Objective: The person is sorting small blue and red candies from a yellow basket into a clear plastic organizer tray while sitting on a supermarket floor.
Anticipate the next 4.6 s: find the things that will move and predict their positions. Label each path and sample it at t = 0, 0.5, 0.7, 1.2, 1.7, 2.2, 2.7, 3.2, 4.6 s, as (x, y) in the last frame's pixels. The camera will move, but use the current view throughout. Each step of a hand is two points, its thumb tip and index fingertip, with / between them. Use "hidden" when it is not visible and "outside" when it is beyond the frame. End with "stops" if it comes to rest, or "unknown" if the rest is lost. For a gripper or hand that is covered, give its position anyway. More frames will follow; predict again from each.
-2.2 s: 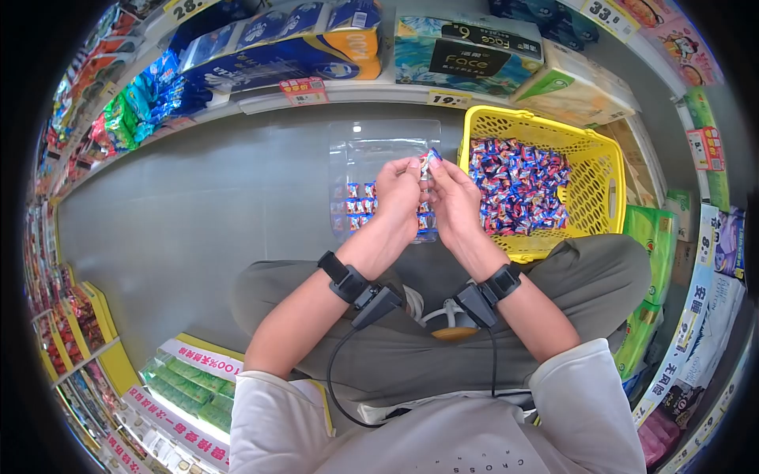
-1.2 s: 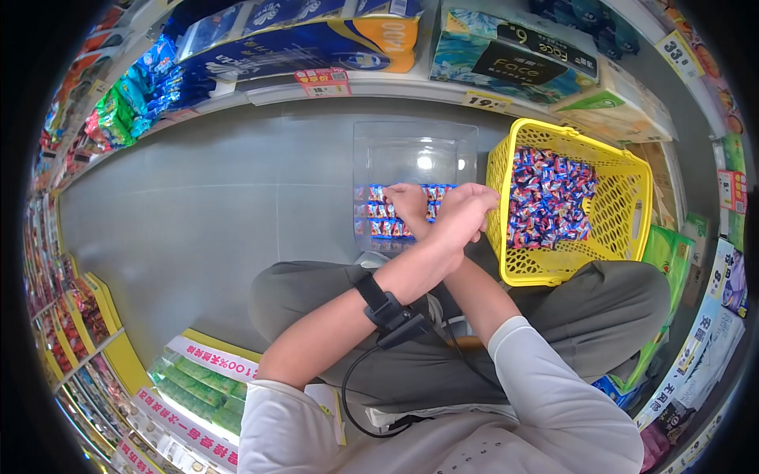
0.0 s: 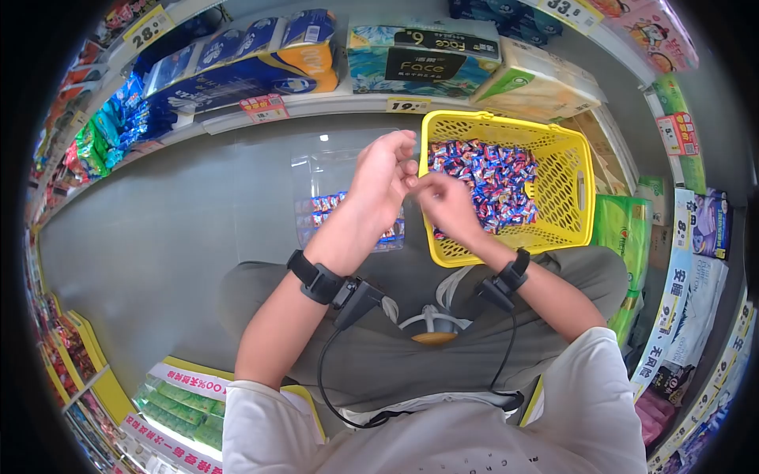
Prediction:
blue and red wrapped candy: hidden hidden hidden (448, 181) (433, 182) (435, 183) (443, 186) (433, 175) (389, 180)
blue and red wrapped candy: hidden hidden hidden hidden (459, 186) (459, 187) (459, 188) (459, 190) (446, 201)
left hand: (411, 136)/(409, 133) (418, 154)/(416, 153) (413, 150)/(412, 149) (444, 163)/(444, 168) (429, 168)/(430, 163) (432, 174)/(428, 176) (436, 178)/(438, 181) (435, 176)/(433, 174) (388, 174)/(379, 178)
right hand: (419, 192)/(415, 190) (432, 160)/(440, 173) (436, 160)/(442, 172) (453, 178)/(452, 190) (458, 181)/(458, 188) (447, 188)/(453, 199) (443, 197)/(455, 206) (448, 189)/(454, 202) (451, 194)/(445, 196)

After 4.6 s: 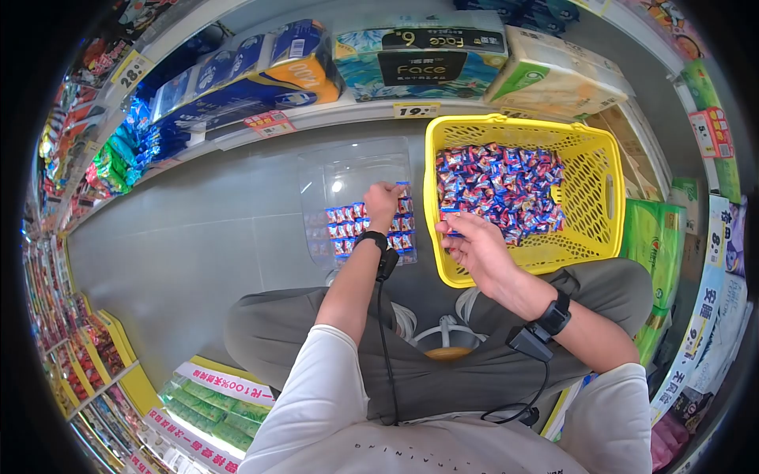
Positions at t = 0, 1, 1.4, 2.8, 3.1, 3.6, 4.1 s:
blue and red wrapped candy: (448, 222) (444, 227) (434, 222) (386, 189) (391, 188) (390, 190) hidden
left hand: (401, 184)/(392, 187) (447, 229)/(443, 222) (421, 203)/(422, 200) (387, 186)/(378, 181) (391, 187)/(381, 182) (388, 188)/(381, 188) (404, 172)/(409, 173)
right hand: (454, 214)/(448, 215) (454, 210)/(455, 214) (446, 223)/(442, 226) (456, 225)/(452, 217) (456, 222)/(453, 215) (461, 216)/(458, 210) (458, 201)/(453, 199)

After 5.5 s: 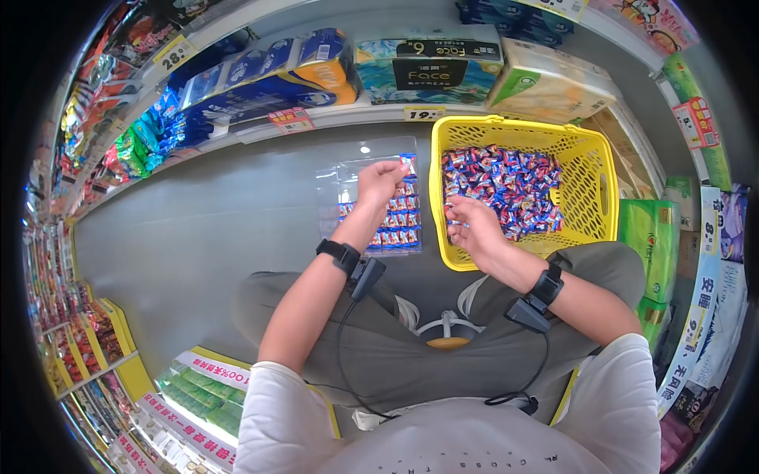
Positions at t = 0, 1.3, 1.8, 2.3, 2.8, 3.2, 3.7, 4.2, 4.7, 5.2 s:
blue and red wrapped candy: (407, 164) (389, 189) hidden hidden hidden hidden (392, 189) stops
blue and red wrapped candy: hidden hidden hidden (444, 164) (430, 190) (429, 183) (373, 182) (383, 189) stops
left hand: (407, 164)/(404, 164) (386, 179)/(383, 182) (408, 160)/(411, 162) (407, 155)/(410, 163) (426, 179)/(427, 175) (425, 178)/(424, 178) (372, 180)/(369, 182) (384, 187)/(378, 188) stops
right hand: (458, 204)/(453, 198) (462, 198)/(458, 194) (450, 196)/(453, 185) (444, 167)/(443, 168) (434, 188)/(434, 179) (439, 175)/(435, 173) (458, 175)/(455, 171) (462, 178)/(459, 173) (460, 178)/(459, 173) (452, 165)/(454, 171)

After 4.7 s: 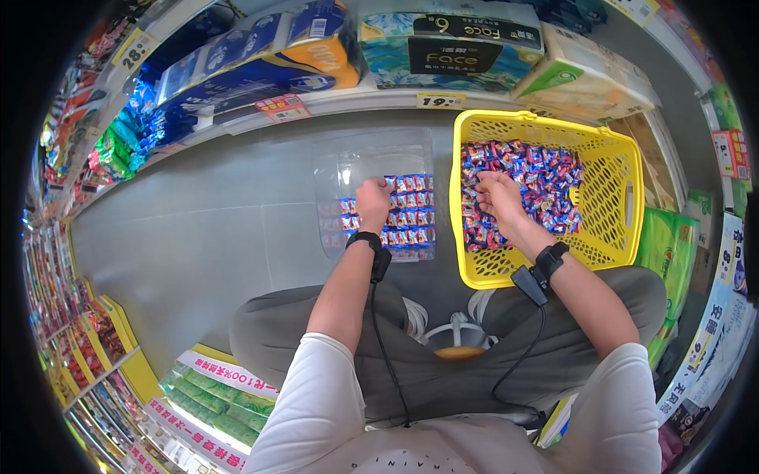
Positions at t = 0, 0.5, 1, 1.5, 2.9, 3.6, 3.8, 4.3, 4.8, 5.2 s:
blue and red wrapped candy: hidden hidden (471, 186) (464, 193) (449, 200) (374, 184) (378, 184) stops
left hand: (392, 184)/(382, 181) (390, 186)/(383, 178) (389, 156)/(381, 150) (454, 175)/(456, 167) (448, 193)/(443, 189) (376, 182)/(367, 180) (377, 181)/(367, 180) (384, 182)/(372, 178) (395, 150)/(388, 149) (469, 195)/(469, 183)
right hand: (483, 182)/(480, 174) (472, 163)/(473, 169) (475, 179)/(474, 185) (483, 201)/(478, 207) (464, 216)/(459, 204) (480, 211)/(477, 201) (478, 213)/(478, 205) (482, 212)/(480, 204) (483, 213)/(481, 202) (484, 174)/(480, 178)

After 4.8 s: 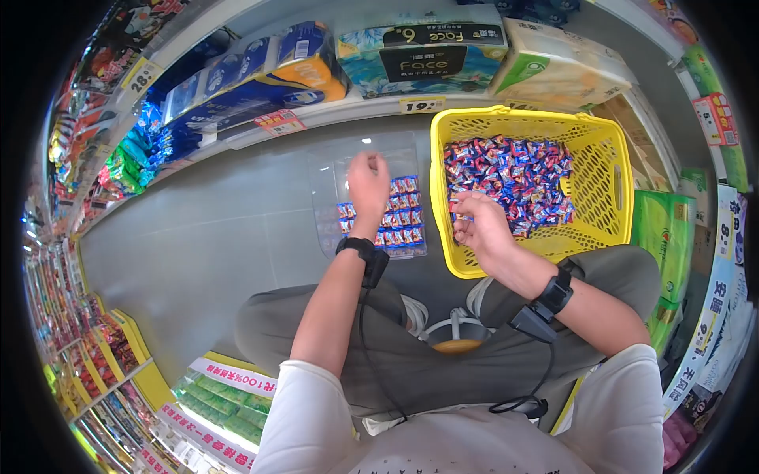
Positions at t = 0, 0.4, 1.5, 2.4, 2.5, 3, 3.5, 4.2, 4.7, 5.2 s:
blue and red wrapped candy: hidden hidden (444, 200) (360, 188) stops
blue and red wrapped candy: hidden hidden hidden hidden hidden hidden hidden (455, 189) (447, 194) (359, 184)
left hand: (380, 153)/(374, 154) (445, 188)/(445, 177) (444, 199)/(442, 192) (360, 187)/(352, 185) (360, 187)/(354, 184) (362, 189)/(356, 187) (389, 180)/(392, 178) (422, 183)/(423, 178) (437, 195)/(438, 193) (353, 184)/(352, 182)
right hand: (460, 203)/(459, 194) (466, 169)/(463, 173) (454, 200)/(450, 201) (458, 202)/(455, 205) (458, 203)/(454, 207) (465, 189)/(461, 192) (454, 164)/(458, 170) (457, 185)/(462, 199) (448, 196)/(448, 202) (451, 202)/(449, 205)

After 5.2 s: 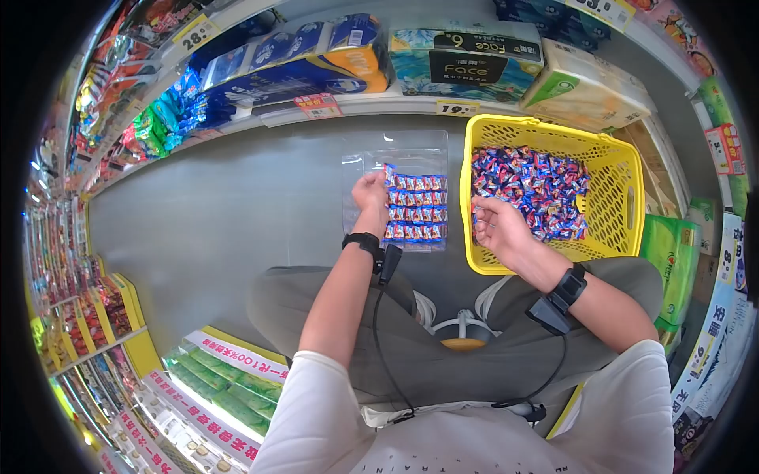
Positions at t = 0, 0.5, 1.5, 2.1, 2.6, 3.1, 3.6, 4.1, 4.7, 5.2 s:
blue and red wrapped candy: hidden hidden hidden hidden (483, 190) (481, 186) (436, 169) (374, 184) (372, 188) (374, 181)
left hand: (384, 173)/(384, 171) (377, 178)/(376, 178) (431, 165)/(434, 158) (446, 168)/(449, 163) (466, 184)/(466, 179) (477, 187)/(477, 189) (429, 175)/(432, 177) (375, 185)/(380, 188) (372, 190)/(373, 193) (379, 184)/(372, 178)
right hand: (480, 197)/(477, 200) (481, 196)/(480, 201) (499, 184)/(497, 182) (478, 182)/(485, 180) (489, 186)/(485, 186) (495, 174)/(489, 173) (493, 178)/(492, 173) (492, 187)/(491, 186) stops

